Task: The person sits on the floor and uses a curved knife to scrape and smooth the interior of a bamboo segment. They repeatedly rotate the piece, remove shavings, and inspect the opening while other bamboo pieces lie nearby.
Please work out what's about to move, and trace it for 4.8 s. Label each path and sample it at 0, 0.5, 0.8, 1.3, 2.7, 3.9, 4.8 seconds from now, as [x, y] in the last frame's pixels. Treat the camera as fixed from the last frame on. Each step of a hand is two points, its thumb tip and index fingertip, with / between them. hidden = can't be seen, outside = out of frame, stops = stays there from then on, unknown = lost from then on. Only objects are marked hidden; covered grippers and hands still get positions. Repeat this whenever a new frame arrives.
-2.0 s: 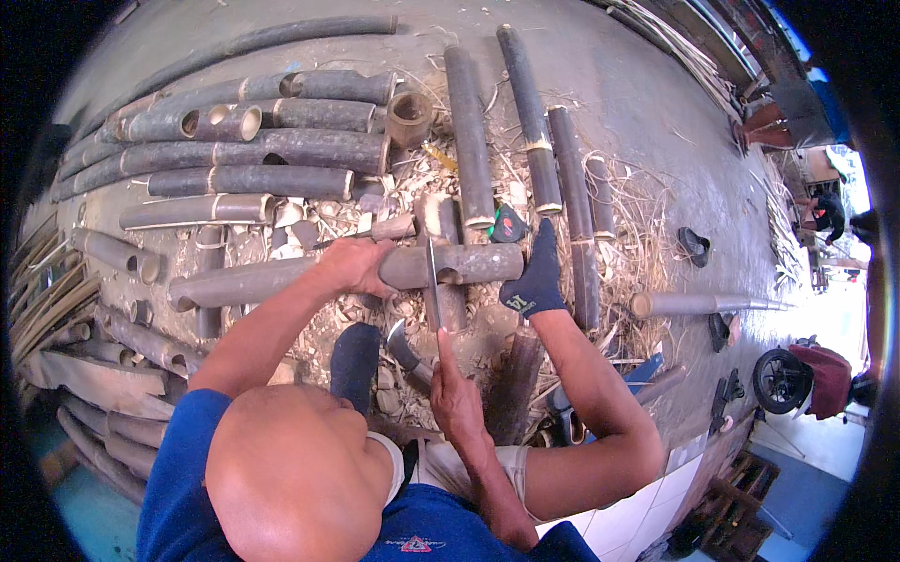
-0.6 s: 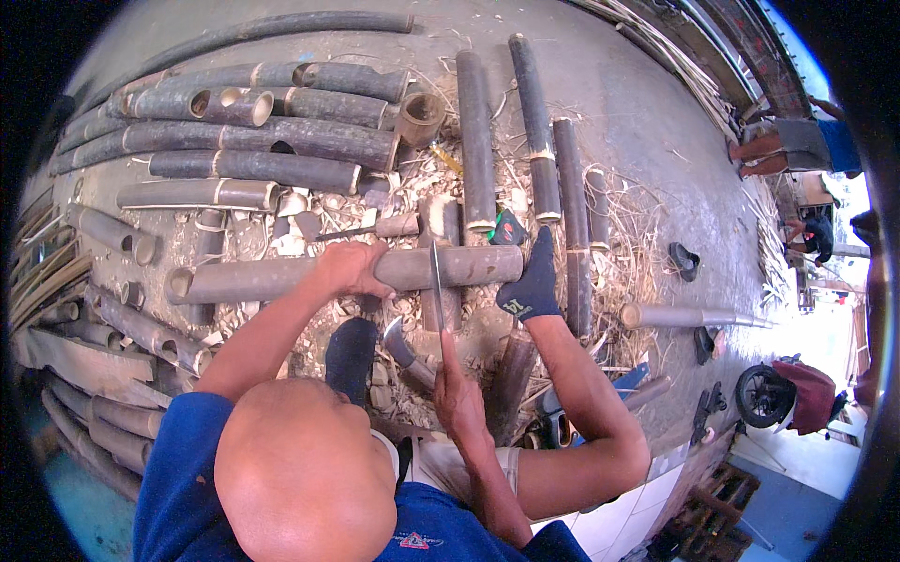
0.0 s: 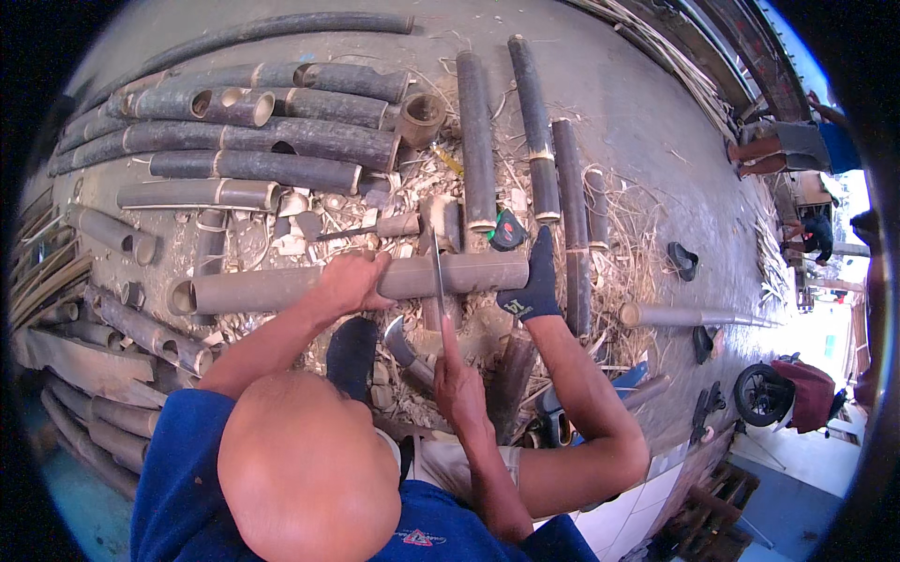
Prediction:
long pale brown bamboo segment: [347, 282] [347, 289] [348, 305] [343, 277] stops
long straight-bladed knife: [442, 295] [441, 319] [444, 338] [461, 289] [437, 310] [433, 290] [429, 275]
left hand: [389, 306]/[382, 260] [386, 312]/[390, 261] [391, 327]/[391, 278] [383, 301]/[386, 254] [415, 278]/[389, 254] [400, 302]/[397, 257] [400, 300]/[398, 253]
right hand: [442, 368]/[452, 325] [441, 387]/[454, 344] [443, 404]/[457, 362] [456, 360]/[472, 320] [443, 379]/[452, 334] [437, 358]/[447, 314] [434, 344]/[442, 300]

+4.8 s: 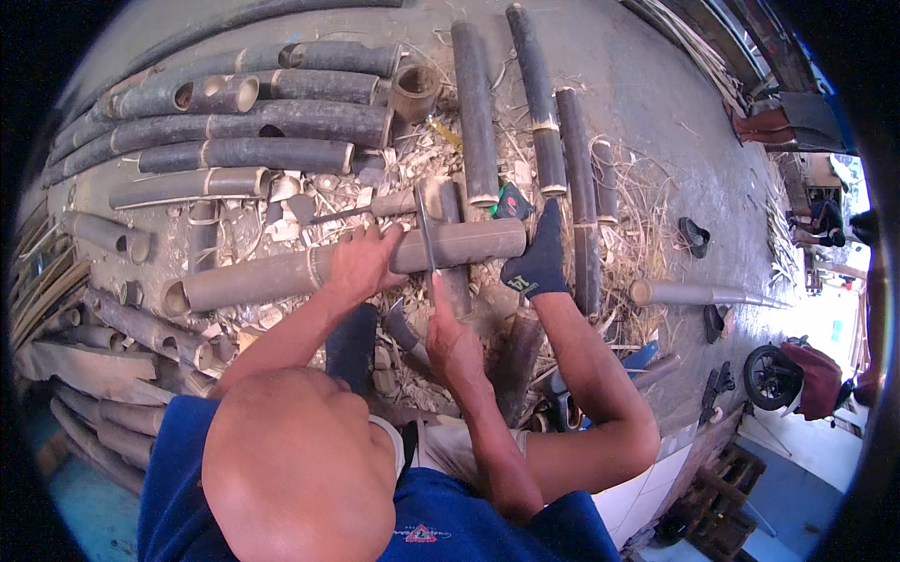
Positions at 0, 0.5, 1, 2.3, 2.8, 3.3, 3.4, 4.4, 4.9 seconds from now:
long pale brown bamboo segment: [345, 264] [341, 260] [341, 255] [341, 240] [346, 229] [340, 246] [341, 247] [316, 220] [344, 224]
long straight-bladed knife: [429, 254] [429, 255] [430, 249] [433, 268] [432, 301] [489, 334] [486, 340] [495, 308] [495, 308]
short notched bamboo block: [449, 274] [449, 274] [449, 274] [449, 274] [449, 274] [449, 274] [449, 274] [442, 250] [440, 303]
left hand: [399, 281]/[396, 232] [402, 281]/[394, 238] [397, 279]/[399, 225] [400, 267]/[399, 217] [404, 260]/[403, 216] [401, 273]/[398, 219] [391, 277]/[385, 226] [318, 249]/[313, 189] [351, 254]/[357, 193]
right hand: [436, 327]/[443, 280] [432, 325]/[444, 279] [429, 320]/[441, 274] [424, 330]/[443, 284] [427, 367]/[446, 327] [477, 377]/[502, 345] [477, 381]/[499, 352] [432, 298]/[458, 269] [422, 353]/[441, 329]

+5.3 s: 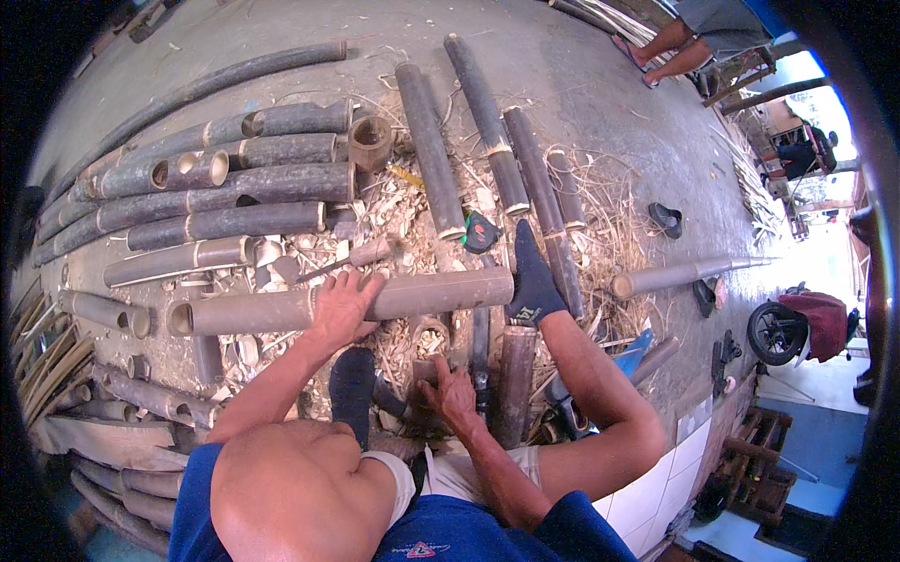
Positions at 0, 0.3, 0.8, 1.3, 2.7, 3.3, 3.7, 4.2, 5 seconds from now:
long pale brown bamboo segment: [340, 303] [339, 301] [331, 308] [331, 304] [336, 307] [345, 297] [384, 319] [384, 319] [340, 307]
blue-bladed hand saw: [627, 360] [627, 360] [627, 360] [627, 360] [627, 360] [627, 360] [627, 360] [621, 357] [748, 378]
left hand: [372, 326]/[380, 277] [368, 325]/[375, 271] [382, 330]/[378, 283] [390, 326]/[379, 286] [270, 334]/[245, 300] [255, 324]/[240, 293] [262, 271]/[250, 237] [232, 224]/[228, 188] [424, 289]/[391, 269]
right hand: [422, 385]/[435, 359] [428, 377]/[441, 350] [445, 359]/[455, 343] [454, 260]/[464, 267] [438, 267]/[445, 270] [431, 264]/[438, 266] [632, 416]/[641, 383] [561, 393]/[569, 391] [666, 496]/[694, 470]

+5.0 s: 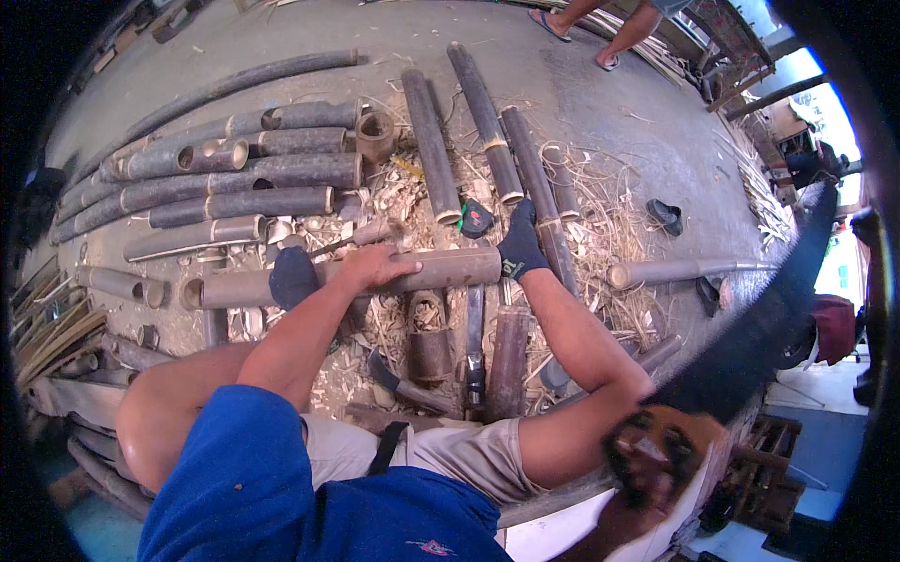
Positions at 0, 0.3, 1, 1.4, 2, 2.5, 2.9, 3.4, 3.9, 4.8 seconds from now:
blue-bladed hand saw: [745, 351] [453, 313] [430, 319] [433, 320] [428, 303] [427, 281] [427, 286] [435, 332] [430, 328] [427, 288]
left hand: [420, 268]/[392, 253] [421, 271]/[394, 253] [419, 272]/[388, 260] [417, 273]/[389, 260] [418, 274]/[390, 260] [404, 299]/[390, 262] stops
right hand: [662, 475]/[693, 449] [455, 403]/[476, 373] [432, 394]/[445, 362] [432, 383]/[446, 350] [429, 372]/[443, 340] [429, 370]/[443, 339] [432, 382]/[446, 348] [433, 387]/[448, 356] [432, 403]/[446, 370] [422, 364]/[438, 329]

